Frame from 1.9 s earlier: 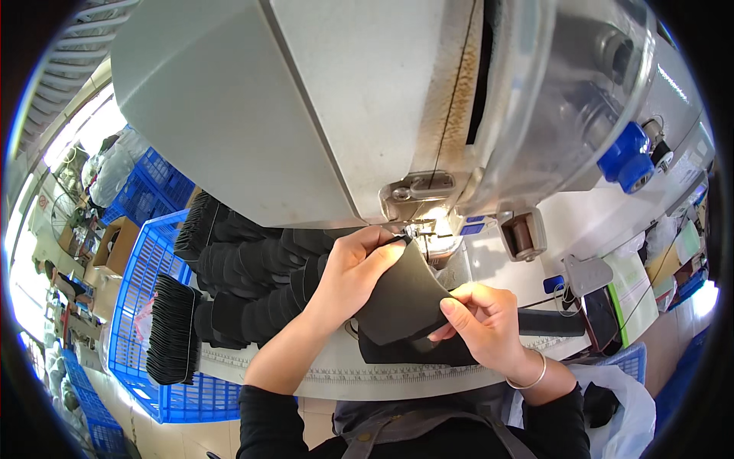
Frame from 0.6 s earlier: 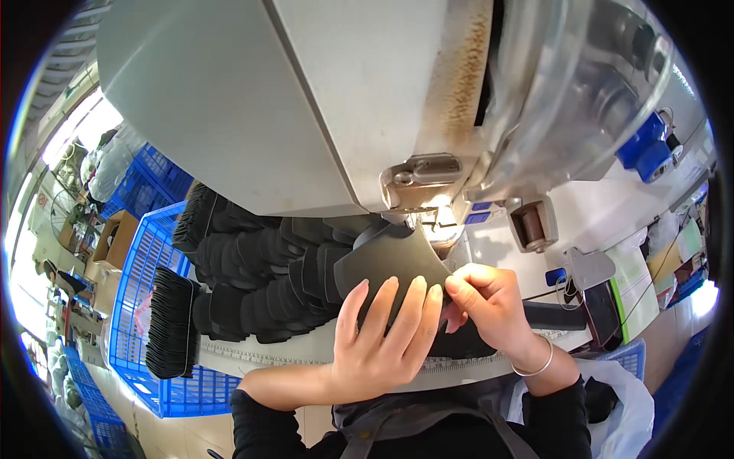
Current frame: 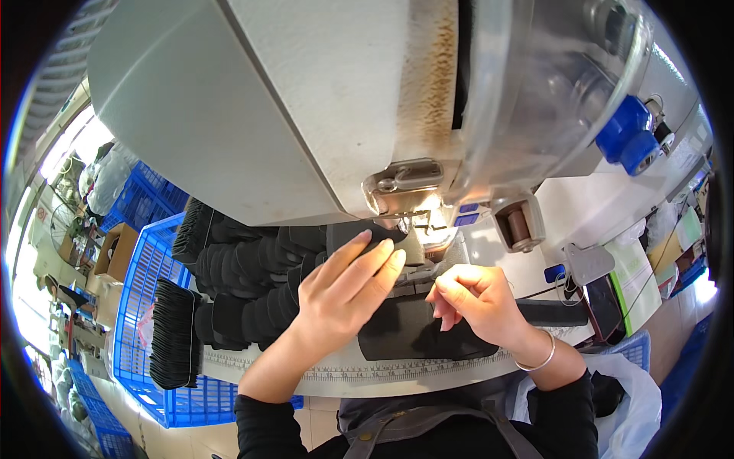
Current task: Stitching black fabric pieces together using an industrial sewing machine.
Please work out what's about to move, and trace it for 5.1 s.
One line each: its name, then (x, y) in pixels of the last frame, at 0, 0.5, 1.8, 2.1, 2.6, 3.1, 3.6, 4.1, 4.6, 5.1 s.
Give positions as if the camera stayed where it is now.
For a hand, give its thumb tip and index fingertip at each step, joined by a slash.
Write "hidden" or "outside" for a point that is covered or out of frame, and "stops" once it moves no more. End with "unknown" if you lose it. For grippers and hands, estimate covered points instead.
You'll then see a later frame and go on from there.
black fabric piece: (369, 244) (357, 245) (326, 281) (326, 281) hidden hidden hidden hidden hidden hidden
black fabric piece: (422, 329) (422, 329) (445, 324) (409, 323) (405, 322) (405, 295) (404, 287) (413, 275) (379, 262) (359, 243)
left hand: (380, 274)/(394, 256) (364, 229)/(375, 226) (414, 344)/(413, 311) (406, 307)/(384, 300) (389, 278)/(393, 263) (390, 251)/(391, 262) (393, 233)/(399, 241) (397, 289)/(397, 272) (405, 305)/(418, 287) (378, 247)/(387, 237)
right hand: (438, 284)/(432, 301) (459, 291)/(451, 309) (465, 300)/(472, 276) (437, 315)/(436, 300) (445, 319)/(446, 308) (451, 294)/(449, 294) (450, 285)/(451, 291) (450, 289)/(451, 302) (435, 279)/(434, 291) (445, 300)/(441, 311)

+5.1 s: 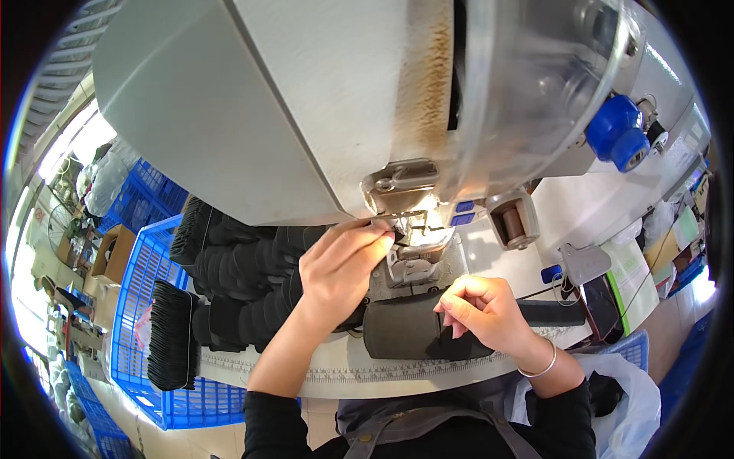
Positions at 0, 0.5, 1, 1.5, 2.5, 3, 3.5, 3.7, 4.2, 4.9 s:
black fabric piece: (358, 243) (356, 245) (343, 242) (336, 287) (344, 287) hidden hidden hidden hidden hidden
black fabric piece: (427, 326) (427, 326) (427, 326) (430, 324) (419, 359) (401, 321) (405, 297) (401, 294) (400, 286) (382, 267)
left hand: (376, 247)/(386, 238) (373, 236)/(382, 232) (364, 276)/(371, 270) (353, 337)/(357, 317) (427, 344)/(408, 327) (394, 291)/(384, 282) (391, 262)/(392, 265) (386, 251)/(387, 256) (386, 234)/(394, 241) (413, 318)/(421, 291)
right hand: (443, 301)/(440, 311) (453, 305)/(450, 314) (457, 337)/(473, 279) (456, 343)/(471, 293) (433, 311)/(434, 298) (446, 327)/(446, 314) (449, 309)/(449, 304) (447, 300)/(449, 304) (447, 289)/(447, 299) (442, 289)/(440, 300)

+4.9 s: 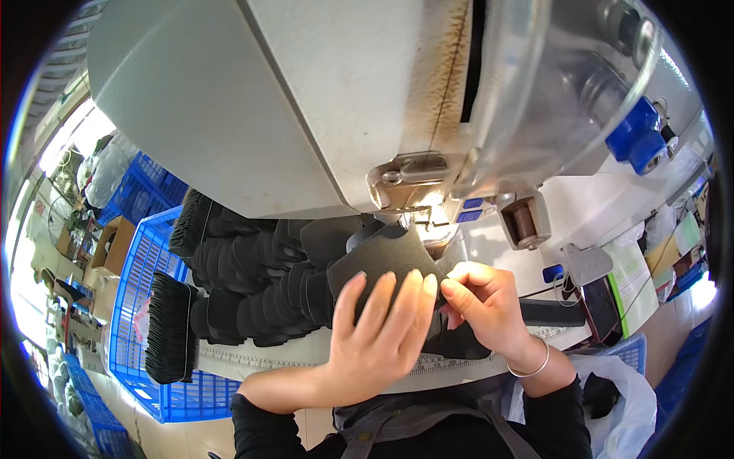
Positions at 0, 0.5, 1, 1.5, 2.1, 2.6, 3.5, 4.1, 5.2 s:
black fabric piece: (384, 263) (375, 247) (359, 239) (356, 239) (330, 273) (342, 271) hidden hidden hidden
black fabric piece: (447, 342) (447, 342) (447, 342) (447, 342) (447, 342) (432, 318) (404, 323) (409, 322) (401, 320)
left hand: (413, 315)/(422, 288) (393, 293)/(405, 272) (374, 237)/(386, 229) (370, 228)/(380, 224) (343, 312)/(351, 306) (366, 332)/(372, 297) (402, 299)/(382, 289) (384, 285)/(373, 266) (383, 277)/(362, 265)
right hand: (444, 286)/(442, 297) (430, 277)/(426, 289) (449, 293)/(446, 309) (460, 296)/(456, 310) (459, 336)/(471, 282) (458, 338)/(477, 288) (441, 330)/(444, 309) (449, 319)/(455, 304) (443, 328)/(444, 314)

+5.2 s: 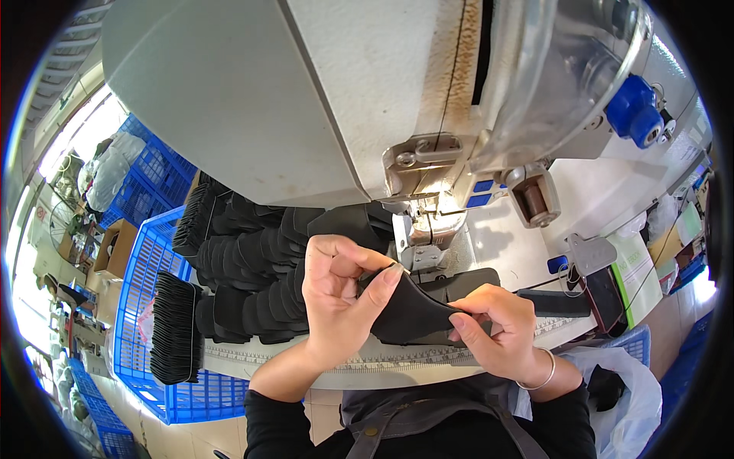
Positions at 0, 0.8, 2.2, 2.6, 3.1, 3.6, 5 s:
black fabric piece: (409, 310) (404, 275) (380, 245) (362, 227) (362, 231) (359, 233) (332, 273)
black fabric piece: (461, 287) (461, 287) (461, 287) (461, 287) (461, 287) (461, 287) (435, 312)
left hand: (389, 270)/(368, 258) (398, 221)/(408, 225) (404, 293)/(418, 271) (388, 253)/(396, 236) (378, 229)/(386, 224) (380, 227)/(389, 221) (350, 318)/(363, 304)
right hand: (449, 320)/(450, 306) (450, 274)/(451, 280) (434, 262)/(434, 271) (441, 278)/(440, 291) (454, 290)/(453, 301) (468, 295)/(466, 305) (464, 325)/(479, 274)

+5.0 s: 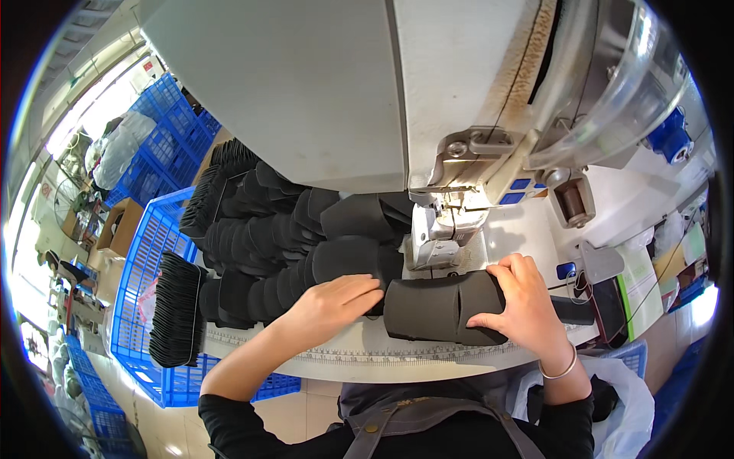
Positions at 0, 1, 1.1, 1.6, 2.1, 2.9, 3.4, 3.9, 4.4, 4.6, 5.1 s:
black fabric piece: (346, 262) (365, 260) stops
black fabric piece: (450, 308) (460, 299) (437, 306) (435, 310) (436, 310) (436, 296) (425, 264) (421, 261) (416, 240) (405, 241) (388, 212)
left hand: (360, 308)/(375, 295) (430, 348)/(441, 278) (439, 346)/(441, 281) (436, 290)/(412, 286) (426, 287)/(404, 292) (421, 249)/(431, 242) (418, 212)/(424, 222) (414, 205)/(418, 217) (430, 289)/(437, 261) (428, 290)/(436, 270) (403, 235)/(416, 222)
right hand: (473, 323)/(492, 272) (481, 321)/(509, 272) (459, 345)/(474, 290) (454, 326)/(456, 297) (466, 325)/(464, 307) (463, 301)/(464, 292) (468, 273)/(451, 276) (465, 270)/(454, 281) (459, 271)/(450, 285) (455, 263)/(444, 279) (459, 273)/(449, 294)

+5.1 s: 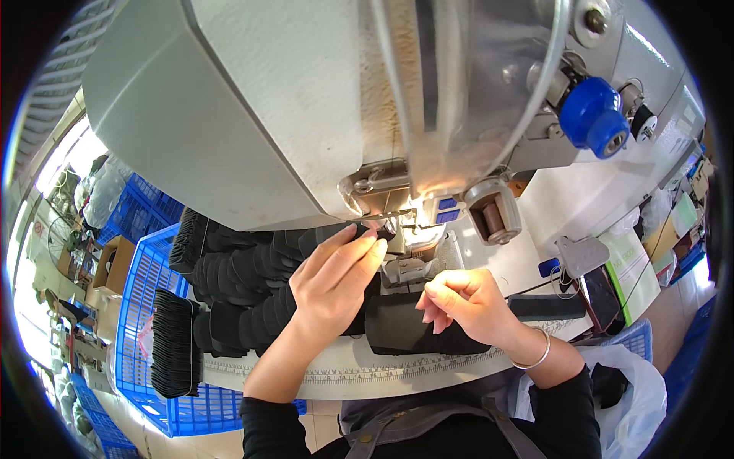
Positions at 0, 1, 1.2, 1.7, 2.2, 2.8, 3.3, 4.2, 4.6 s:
black fabric piece: (346, 239) (348, 246) (349, 247) (232, 247) (219, 322) (209, 335) hidden hidden hidden
black fabric piece: (422, 325) (422, 325) (422, 325) (422, 325) (422, 325) (422, 325) (443, 317) (406, 327) (401, 326)
left hand: (368, 257)/(378, 244) (359, 236)/(368, 229) (362, 236)/(371, 229) (244, 275)/(246, 270) (241, 349)/(241, 341) (244, 333)/(239, 315) (426, 358)/(441, 284) (404, 306)/(387, 306) (388, 304)/(372, 310)
right hand: (428, 287)/(422, 308) (447, 297)/(440, 314) (453, 300)/(445, 318) (479, 307)/(473, 311) (492, 304)/(488, 303) (477, 320)/(485, 270) (466, 326)/(476, 288) (436, 342)/(437, 323) (443, 343)/(444, 328)

